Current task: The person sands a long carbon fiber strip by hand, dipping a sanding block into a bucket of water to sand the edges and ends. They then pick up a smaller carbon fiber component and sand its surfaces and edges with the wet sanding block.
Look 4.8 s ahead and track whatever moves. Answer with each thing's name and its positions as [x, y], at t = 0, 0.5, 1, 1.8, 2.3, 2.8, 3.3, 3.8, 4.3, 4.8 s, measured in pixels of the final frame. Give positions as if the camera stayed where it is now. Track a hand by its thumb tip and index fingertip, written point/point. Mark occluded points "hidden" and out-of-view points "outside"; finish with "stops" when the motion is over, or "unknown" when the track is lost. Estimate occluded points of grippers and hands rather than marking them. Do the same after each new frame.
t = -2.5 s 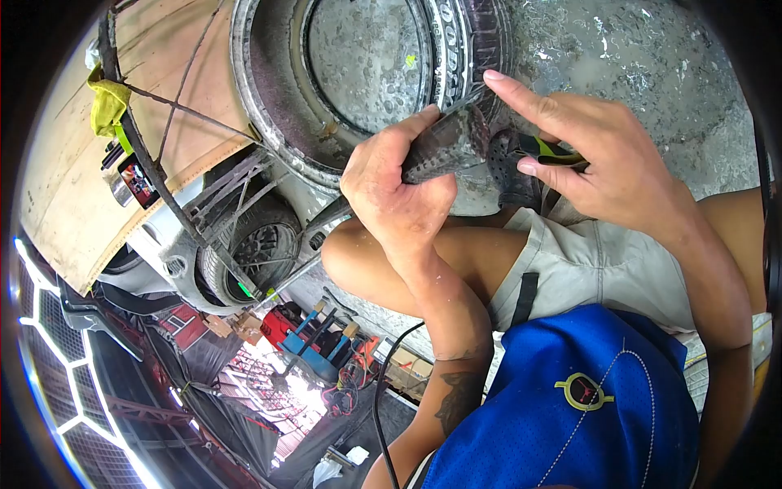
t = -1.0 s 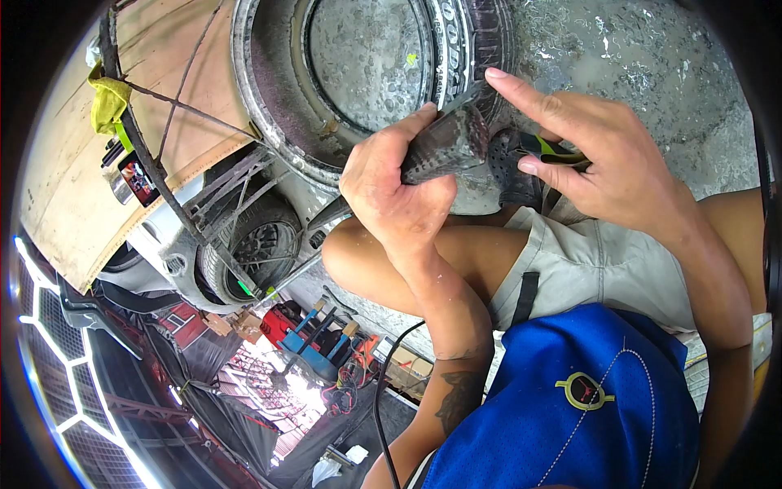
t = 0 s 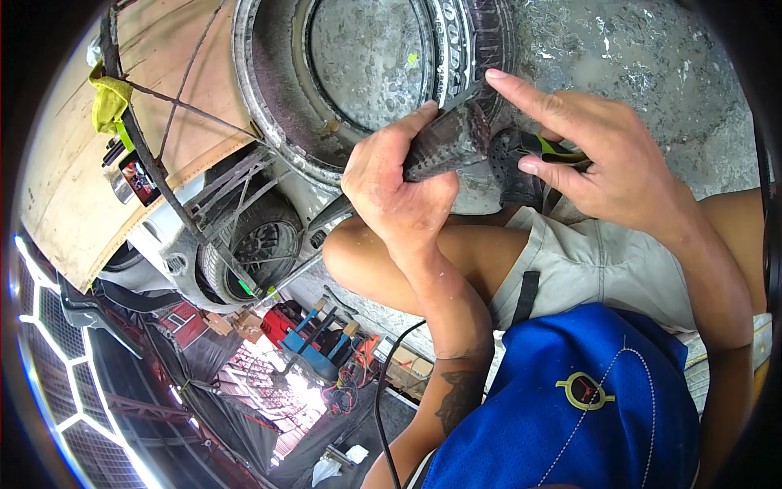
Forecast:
long carbon fiber strip: [433, 149] [430, 149] [424, 158] [403, 172] [388, 186] [391, 185] [414, 164] [422, 153] [427, 152] [357, 196]
black and yellow sanding block with sandpaper: [552, 150] [553, 151] [558, 158] [553, 220] [551, 204] [555, 184] [547, 200] [553, 181] [560, 199] [565, 188]
left hand: [439, 147]/[427, 107] [437, 144]/[424, 106] [433, 128]/[415, 118] [420, 140]/[399, 121] [405, 143]/[380, 133] [409, 145]/[382, 133] [432, 141]/[410, 115] [428, 141]/[420, 107] [429, 141]/[424, 106] [380, 146]/[357, 147]
right hand: [537, 163]/[492, 77] [539, 162]/[493, 76] [537, 169]/[491, 77] [539, 227]/[481, 171] [535, 214]/[491, 160] [532, 198]/[492, 111] [530, 205]/[480, 132] [538, 193]/[489, 114] [542, 206]/[495, 129] [541, 208]/[506, 117]

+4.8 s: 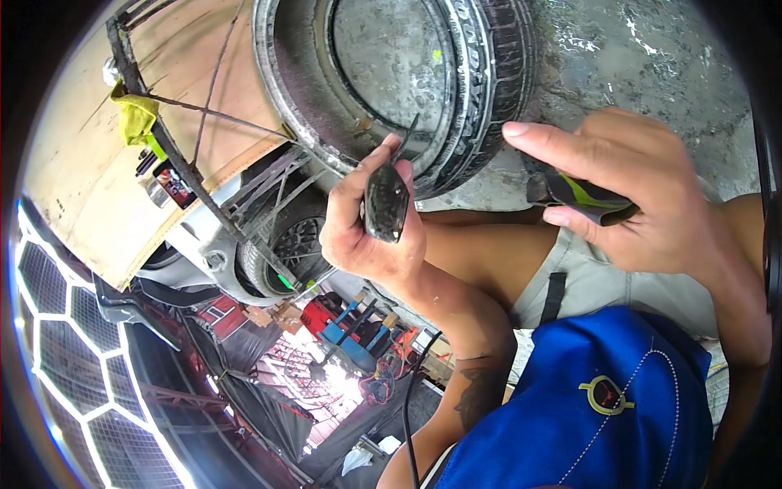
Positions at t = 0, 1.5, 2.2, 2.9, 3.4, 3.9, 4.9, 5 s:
long carbon fiber strip: [382, 204] [410, 166] [412, 164] [414, 148] [418, 146] [416, 147] stops
black and yellow sanding block with sandpaper: [580, 196] [585, 51] [584, 45] [583, 44] [571, 52] [581, 73] [552, 41] [576, 68]
left hand: [402, 155]/[379, 157] [505, 85]/[489, 68] [525, 70]/[500, 56] [533, 67]/[501, 64] [525, 71]/[503, 59] [523, 73]/[504, 66] [525, 79]/[509, 71] [526, 79]/[508, 73]
right hand: [559, 214]/[517, 128] [556, 62]/[560, 49] [564, 39]/[560, 47] [561, 56]/[559, 43] [545, 59]/[566, 64] [551, 69]/[569, 65] [542, 60]/[562, 58] [555, 76]/[568, 67]

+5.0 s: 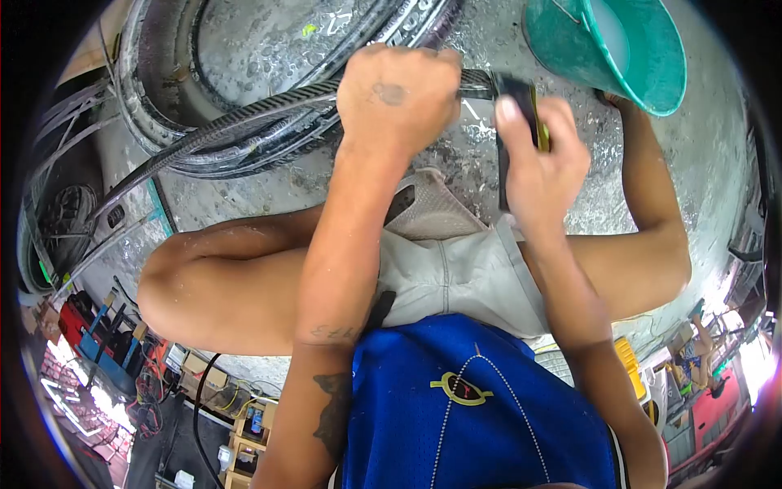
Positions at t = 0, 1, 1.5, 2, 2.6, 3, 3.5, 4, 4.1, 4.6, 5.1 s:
long carbon fiber strip: [263, 109] [286, 104] [291, 107] [278, 105] [270, 105] [261, 105] [265, 108] [281, 104] [281, 104] [278, 97] [265, 97]
black and yellow sanding block with sandpaper: [520, 108] [508, 147] [538, 98] [523, 90] [526, 84] [525, 110] [533, 57] [533, 81] [533, 86] [531, 111] [518, 87]
right hand: [500, 102]/[508, 102] [499, 153]/[510, 87] [515, 96]/[516, 75] [499, 85]/[500, 82] [509, 69]/[509, 64] [508, 88]/[509, 73] [529, 41]/[536, 50] [573, 7]/[576, 1] [577, 7]/[580, 0] [503, 101]/[512, 80] [492, 82]/[502, 76]

